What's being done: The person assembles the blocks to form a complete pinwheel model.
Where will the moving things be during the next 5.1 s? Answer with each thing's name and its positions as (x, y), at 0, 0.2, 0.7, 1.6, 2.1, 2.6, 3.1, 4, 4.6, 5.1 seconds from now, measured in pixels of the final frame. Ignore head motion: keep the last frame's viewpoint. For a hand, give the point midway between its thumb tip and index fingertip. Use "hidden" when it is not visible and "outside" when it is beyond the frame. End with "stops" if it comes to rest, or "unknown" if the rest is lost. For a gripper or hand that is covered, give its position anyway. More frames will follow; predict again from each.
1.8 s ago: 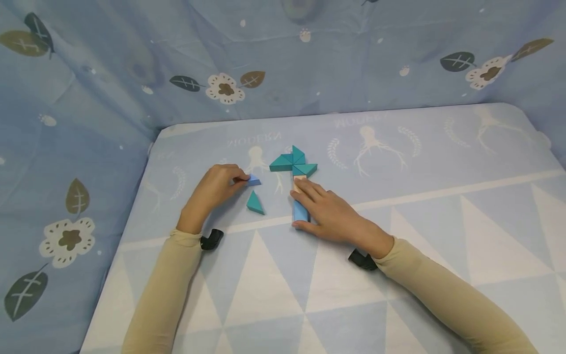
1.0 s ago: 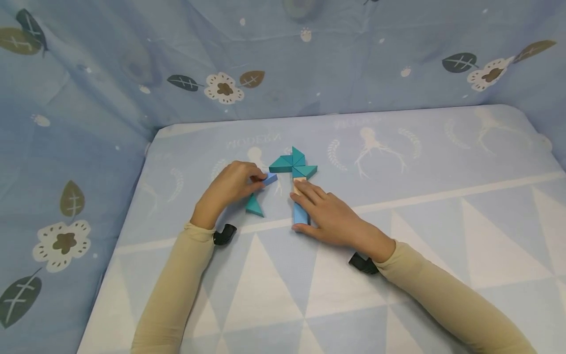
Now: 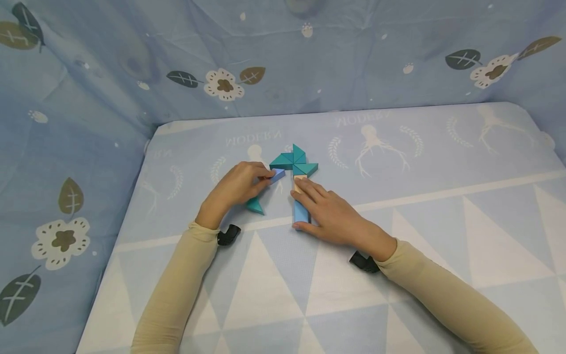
left hand: (271, 179) (271, 178) (276, 178) (280, 178) (279, 177) (280, 177) (281, 177) (281, 177) (276, 175) (245, 187)

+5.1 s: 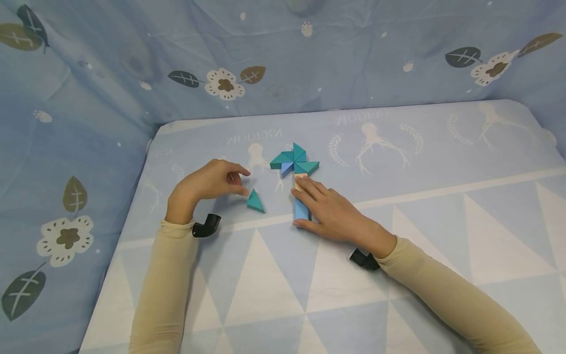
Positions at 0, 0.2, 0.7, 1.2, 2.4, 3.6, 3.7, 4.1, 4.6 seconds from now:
teal triangular block: (255, 202) (255, 202) (257, 200) (261, 197) (265, 195) (274, 193) (276, 193) (279, 191) (281, 191)
left hand: (246, 185) (242, 193) (247, 199) (254, 196) (262, 193) (271, 190) (273, 190) (273, 189) (274, 196)

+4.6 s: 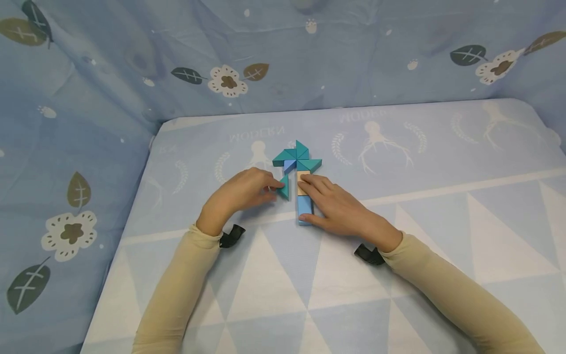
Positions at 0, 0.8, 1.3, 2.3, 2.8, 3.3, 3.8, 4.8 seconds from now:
teal triangular block: (285, 188) (289, 185) (292, 184) (292, 182) (293, 179) stops
left hand: (276, 193) (283, 192) (287, 190) (289, 187) (289, 185) (289, 183) stops

